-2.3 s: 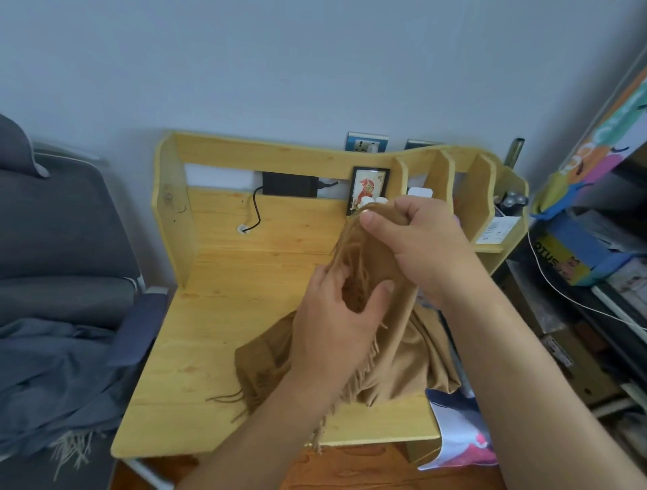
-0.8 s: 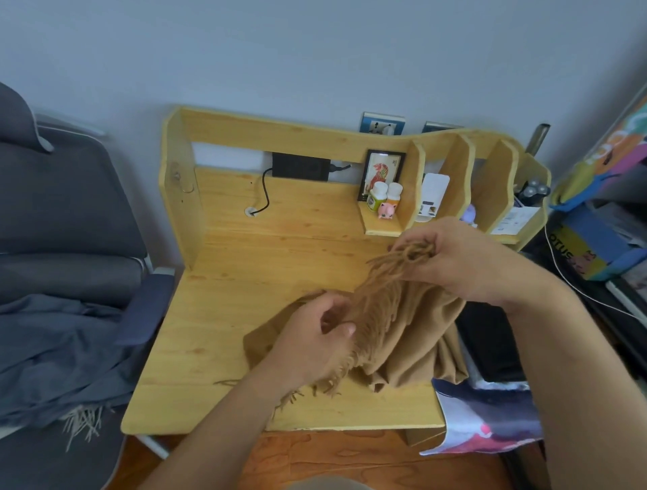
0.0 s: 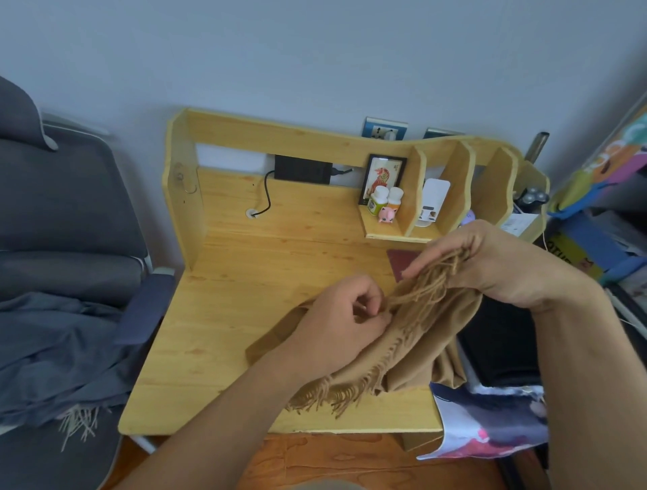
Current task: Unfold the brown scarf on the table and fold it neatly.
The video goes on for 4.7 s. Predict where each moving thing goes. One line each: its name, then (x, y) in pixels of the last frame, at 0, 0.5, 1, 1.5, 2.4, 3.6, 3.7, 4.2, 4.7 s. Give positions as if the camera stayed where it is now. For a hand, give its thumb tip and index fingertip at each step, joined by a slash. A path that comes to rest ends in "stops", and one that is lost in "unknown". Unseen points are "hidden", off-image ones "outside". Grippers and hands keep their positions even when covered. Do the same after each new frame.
brown fringed scarf: (404, 338) (383, 330) (396, 333) (406, 331) (401, 307) (399, 306) (400, 306) (402, 314) (399, 346)
left hand: (386, 311)/(372, 312) (365, 241)/(374, 245) (392, 286)/(401, 254) (390, 266)/(392, 272) (364, 332)/(359, 332) (347, 306)/(351, 290) (351, 307)/(355, 292) (347, 295)/(357, 293) (372, 289)/(360, 275)
right hand: (432, 286)/(405, 273) (422, 295)/(393, 258) (422, 295)/(397, 257) (417, 265)/(420, 268) (390, 210)/(393, 222) (436, 212)/(429, 217) (439, 214)/(431, 219) (446, 217)/(431, 224) (379, 267)/(376, 286)

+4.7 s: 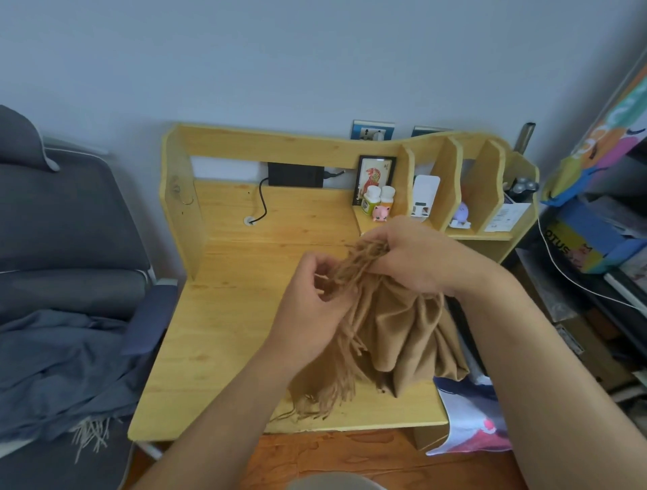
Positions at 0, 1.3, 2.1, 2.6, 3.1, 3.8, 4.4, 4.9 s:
brown fringed scarf: (386, 333) (399, 284) (408, 284) (404, 293) (405, 288) (433, 304) (422, 303) (412, 307)
left hand: (358, 281)/(345, 268) (408, 380)/(422, 340) (349, 296)/(358, 297) (290, 327)/(295, 324) (351, 416)/(359, 384) (369, 354)/(372, 362) (386, 354)/(396, 360) (306, 326)/(322, 329)
right hand: (363, 259)/(360, 277) (398, 195)/(389, 200) (416, 195)/(401, 187) (462, 180)/(454, 172) (450, 176)/(439, 173) (480, 214)/(468, 210) (464, 209)/(457, 203) (474, 211)/(467, 203)

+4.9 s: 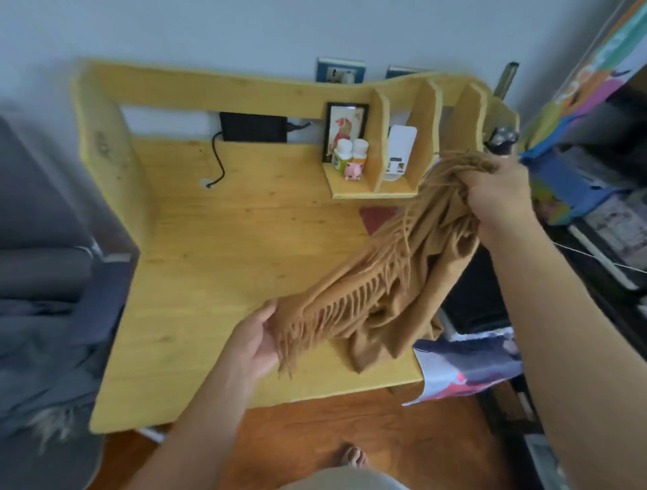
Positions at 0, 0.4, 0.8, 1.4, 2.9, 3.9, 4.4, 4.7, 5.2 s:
brown fringed scarf: (389, 278) (342, 296) (325, 314) (321, 326) (324, 375) hidden outside (201, 18) outside
left hand: (276, 303)/(294, 305) (167, 269)/(177, 270) (187, 335)/(195, 333) (191, 390)/(195, 390) (138, 428)/(148, 448) unknown
right hand: (458, 169)/(450, 159) (386, 260)/(375, 254) (411, 343)/(396, 331) (398, 352)/(382, 334) (410, 428)/(393, 419) unknown

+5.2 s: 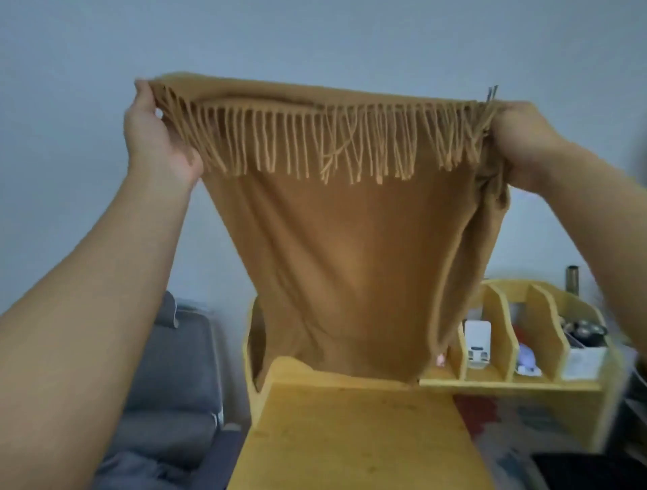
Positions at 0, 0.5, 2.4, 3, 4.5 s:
brown fringed scarf: (349, 237) (301, 457) outside outside outside
left hand: (147, 87)/(191, 86) (120, 476)/(149, 461) outside outside outside
right hand: (467, 134)/(451, 133) (426, 487)/outside outside outside outside/(418, 484)

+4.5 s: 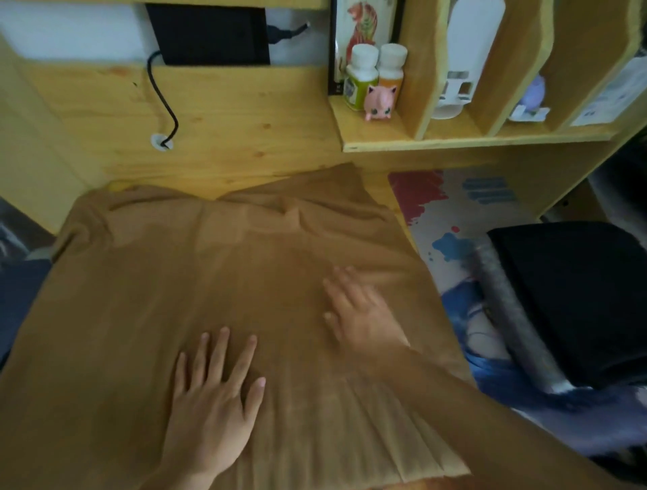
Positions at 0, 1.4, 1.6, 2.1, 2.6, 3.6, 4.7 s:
brown fringed scarf: (253, 313) (247, 295) (253, 293) (270, 301) (243, 327) (268, 320) (245, 314)
left hand: (259, 377)/(247, 347) (205, 298)/(196, 281) (188, 282)/(182, 268) (188, 275)/(184, 251) (191, 277)/(182, 252) (283, 358)/(271, 321) (142, 252)/(137, 212)
right hand: (332, 311)/(333, 284) (313, 231)/(324, 212) (341, 242)/(351, 218) (398, 236)/(413, 220) (440, 331)/(460, 320) (421, 378)/(422, 341) (246, 264)/(260, 239)

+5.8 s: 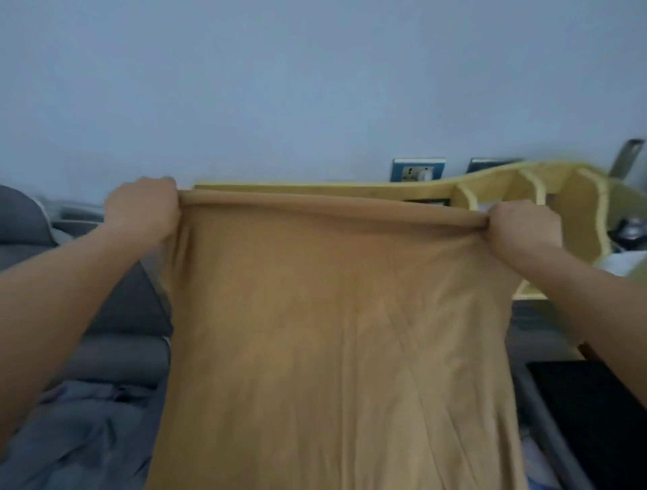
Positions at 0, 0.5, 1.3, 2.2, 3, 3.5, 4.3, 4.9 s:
brown fringed scarf: (339, 343) (333, 274) (329, 460) (349, 449) (340, 431) (345, 430) (345, 430) (339, 416)
left hand: (159, 204)/(160, 203) (141, 115)/(145, 114) outside (321, 481)/(311, 446) (265, 396)/(264, 394) (197, 350)/(195, 346) (286, 401)/(274, 376) (280, 427)/(275, 409)
right hand: (507, 223)/(503, 231) (546, 124)/(536, 127) outside (420, 422)/(429, 398) (332, 407)/(339, 383) (333, 407)/(339, 382) (445, 418)/(454, 394) (454, 444)/(450, 439)

